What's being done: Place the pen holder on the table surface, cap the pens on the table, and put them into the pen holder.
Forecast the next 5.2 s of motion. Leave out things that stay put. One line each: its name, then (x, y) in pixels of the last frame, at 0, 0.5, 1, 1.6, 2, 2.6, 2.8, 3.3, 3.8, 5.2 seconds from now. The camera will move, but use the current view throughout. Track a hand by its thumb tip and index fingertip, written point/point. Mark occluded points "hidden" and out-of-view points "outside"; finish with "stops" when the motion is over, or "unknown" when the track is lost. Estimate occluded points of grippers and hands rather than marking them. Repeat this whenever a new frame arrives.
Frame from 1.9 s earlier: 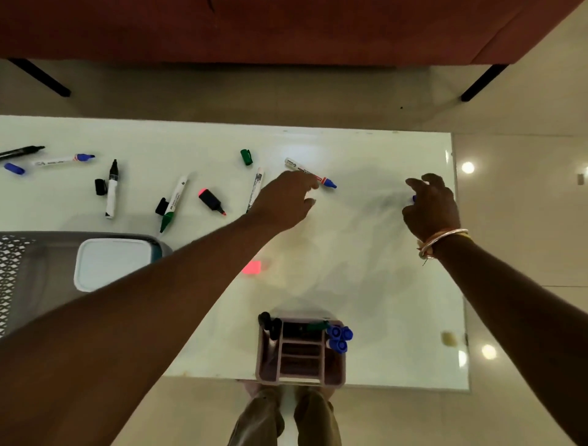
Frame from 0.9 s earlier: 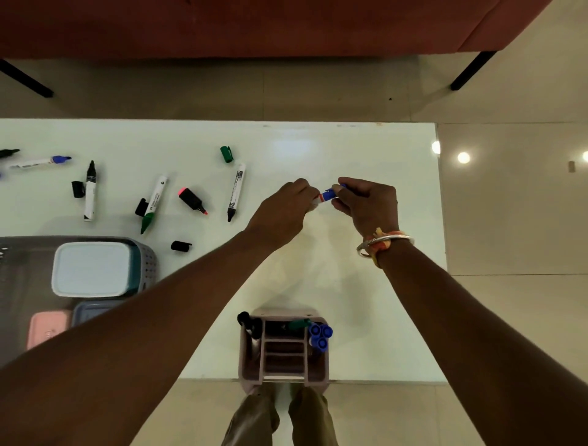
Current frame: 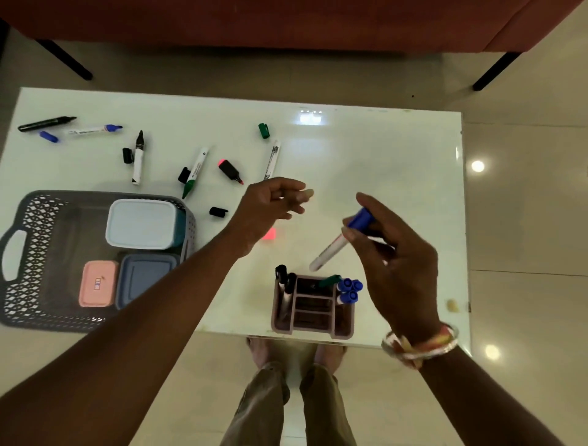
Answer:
white marker with blue tip: (335, 246) (299, 283) (309, 284) stops
blue marker cap: (360, 221) (306, 283) (322, 284) stops
black-bodied pink highlighter: (230, 170) (230, 170) (230, 170) (236, 176) (238, 172) (264, 197) (270, 202) (299, 205) (314, 303) hidden
pink highlighter cap: (269, 234) (269, 234) (269, 234) (263, 233) (269, 201) (286, 192) (291, 199) (322, 193) (329, 303) (301, 307)
left hand: (308, 196)/(305, 190) (294, 213)/(289, 210) (241, 188)/(239, 190) (224, 173)/(237, 154) (228, 177)/(229, 171) (258, 203)/(262, 191) (270, 209)/(274, 196) (307, 214)/(303, 195) (280, 228)/(274, 217) (212, 210)/(218, 204)
right hand: (351, 233)/(363, 198) (303, 290)/(297, 271) (306, 203)/(307, 200) (263, 234)/(267, 223) (264, 200)/(273, 193) (292, 188)/(294, 184) (296, 192)/(297, 187) (322, 189)/(323, 179) (326, 313)/(326, 287) (251, 175)/(258, 183)

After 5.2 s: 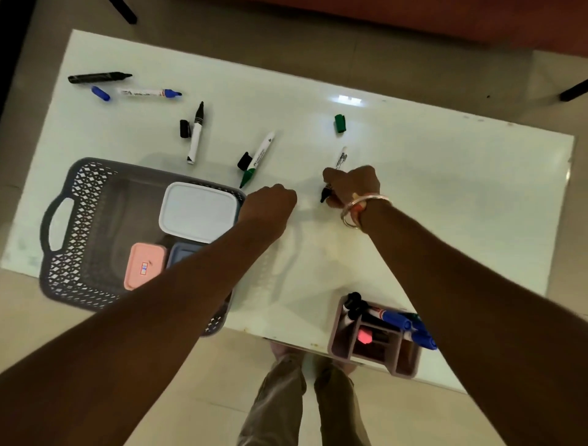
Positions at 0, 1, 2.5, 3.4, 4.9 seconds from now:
slim white marker with black tip: (336, 171) (392, 200) (353, 322) hidden hidden
black marker cap: hidden (339, 228) (355, 315) hidden hidden
white marker with green tip: (257, 159) (257, 159) (257, 159) (257, 159) (339, 167)
green marker cap: (340, 123) (340, 123) (340, 123) (340, 123) (381, 209)
left hand: (274, 208)/(280, 201) (360, 239)/(358, 224) (318, 213)/(318, 217) (257, 135)/(251, 135) (331, 148)/(314, 130)
right hand: (326, 178)/(332, 187) (372, 212)/(379, 217) (340, 323)/(355, 313) (335, 176)/(349, 166) (379, 217)/(385, 205)

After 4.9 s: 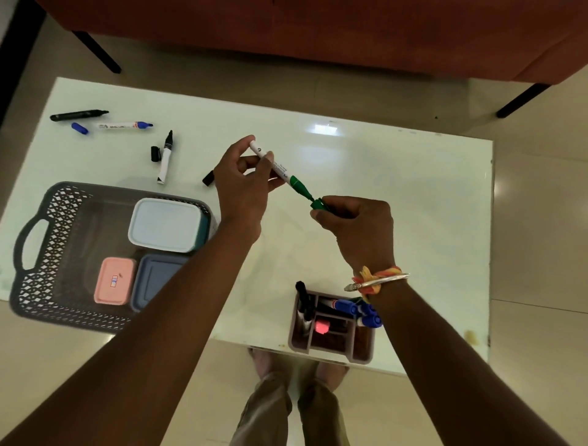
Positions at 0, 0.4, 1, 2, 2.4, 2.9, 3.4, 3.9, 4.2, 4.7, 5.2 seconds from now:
white marker with blue tip: (330, 303) (330, 303) (330, 303) (330, 303) (330, 303) (330, 303) (337, 313) (317, 295) (310, 284) (375, 301) (366, 336)
blue marker cap: (345, 307) (345, 307) (345, 307) (345, 307) (345, 307) (345, 307) (346, 317) (321, 289) (311, 275) (417, 290) (385, 351)
white marker with green tip: (280, 171) (304, 183) (311, 189) (320, 183) (334, 183) (375, 218) (408, 284) (340, 303) (325, 304) hidden hidden
green marker cap: (319, 204) (344, 217) (352, 218) (351, 198) (360, 202) (425, 219) (462, 262) (357, 289) (332, 301) (337, 301) (337, 301)
left hand: (269, 154)/(256, 141) (292, 166)/(277, 151) (299, 174)/(283, 159) (310, 173)/(287, 163) (326, 176)/(304, 161) (354, 225)/(330, 210) (358, 339)/(365, 312) (321, 297)/(324, 285) (311, 284)/(315, 270) (380, 289)/(374, 260) (356, 294)/(354, 273)
right hand: (315, 209)/(321, 199) (341, 222)/(347, 211) (363, 220)/(365, 210) (361, 210)/(361, 204) (373, 214)/(369, 210) (397, 209)/(386, 217) (429, 265)/(419, 277) (341, 292)/(344, 284) (320, 298)/(322, 291) (384, 299)/(382, 293) (369, 350)/(373, 332)

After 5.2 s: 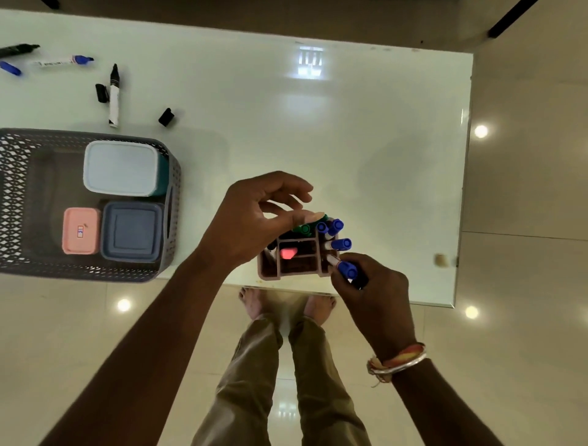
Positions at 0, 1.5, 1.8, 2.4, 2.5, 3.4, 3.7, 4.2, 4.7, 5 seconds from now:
white marker with blue tip: (334, 261) hidden hidden hidden hidden (308, 240) hidden hidden hidden hidden
blue marker cap: (347, 269) hidden hidden hidden hidden (323, 244) (323, 244) hidden hidden hidden
thick white marker with black tip: (114, 96) (116, 91) (137, 98) (173, 106) (179, 105) (272, 132) (283, 144) (279, 185) (262, 173) (249, 173)
black marker cap: (166, 117) (169, 114) (170, 110) (190, 76) (200, 71) (298, 101) (303, 105) (304, 152) (288, 140) (273, 138)
left hand: (311, 213)/(309, 193) (103, 96)/(93, 94) (116, 101)/(113, 98) (153, 101)/(147, 105) (158, 101)/(151, 106) (242, 137)/(258, 132) (263, 146)/(282, 144) (261, 186)/(278, 179) (248, 166)/(261, 152) (237, 161)/(251, 159)
right hand: (333, 270)/(338, 255) (153, 115)/(160, 108) (157, 111)/(166, 107) (193, 67)/(178, 69) (204, 64)/(188, 65) (296, 75)/(290, 88) (305, 69)/(301, 76) (310, 130)/(300, 129) (307, 122)/(292, 117) (292, 118)/(278, 111)

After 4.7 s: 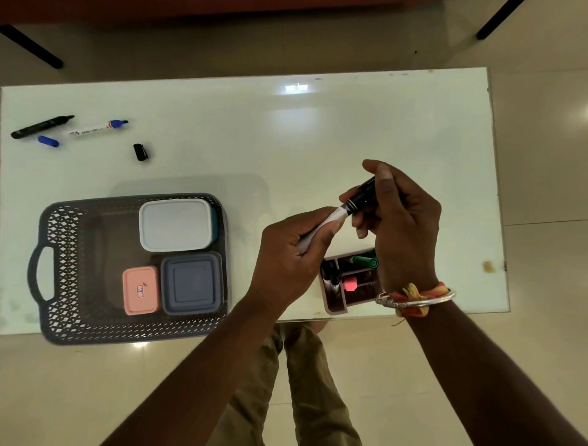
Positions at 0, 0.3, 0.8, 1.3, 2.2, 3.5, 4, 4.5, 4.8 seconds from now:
thick white marker with black tip: (333, 219) (322, 221) (319, 207) (318, 204) (303, 198) (50, 144) (54, 151) (106, 139) (137, 140)
black marker cap: (367, 190) (354, 191) (355, 172) (357, 173) (341, 159) hidden (202, 144) stops
black marker cap: (141, 152) (141, 152) (141, 152) (141, 152) (141, 152) (141, 152) (123, 152) (128, 100) (164, 100)
left hand: (333, 220)/(343, 205) (324, 218)/(335, 213) (323, 202)/(333, 195) (322, 203)/(326, 182) (305, 201)/(304, 178) (53, 143)/(56, 151) (56, 151)/(59, 156) (108, 140)/(112, 143) (139, 141)/(145, 142)
right hand: (387, 173)/(366, 168) (373, 172)/(353, 164) (362, 165)/(359, 151) (372, 161)/(369, 154) (327, 171)/(346, 146) (179, 132)/(188, 117) (116, 145)/(119, 139) (128, 95)/(133, 89) (166, 94)/(166, 86)

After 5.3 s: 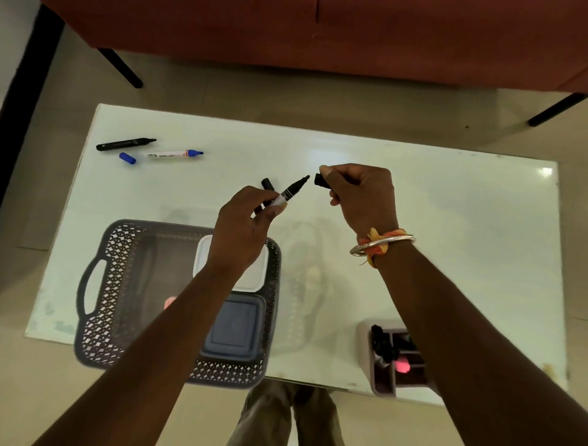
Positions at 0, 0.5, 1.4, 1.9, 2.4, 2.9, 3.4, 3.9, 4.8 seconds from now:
thick white marker with black tip: (278, 200) (307, 214) (355, 249) (423, 296) (396, 380) (398, 375) (392, 378) hidden hidden
black marker cap: (322, 180) (352, 199) (380, 226) (475, 265) (409, 397) (395, 371) (392, 368) hidden hidden
left hand: (280, 202)/(280, 201) (305, 215)/(306, 216) (349, 249)/(355, 252) (386, 273)/(390, 273) (381, 351)/(390, 314) (381, 363)/(394, 333) (372, 357)/(382, 313) (308, 263)/(312, 248) (123, 144)/(126, 122)
right hand: (327, 168)/(322, 174) (352, 185)/(348, 194) (374, 204)/(370, 214) (457, 266)/(468, 248) (394, 398)/(402, 374) (384, 384)/(405, 346) (384, 394)/(406, 350) (361, 299)/(363, 305) (258, 195)/(260, 189)

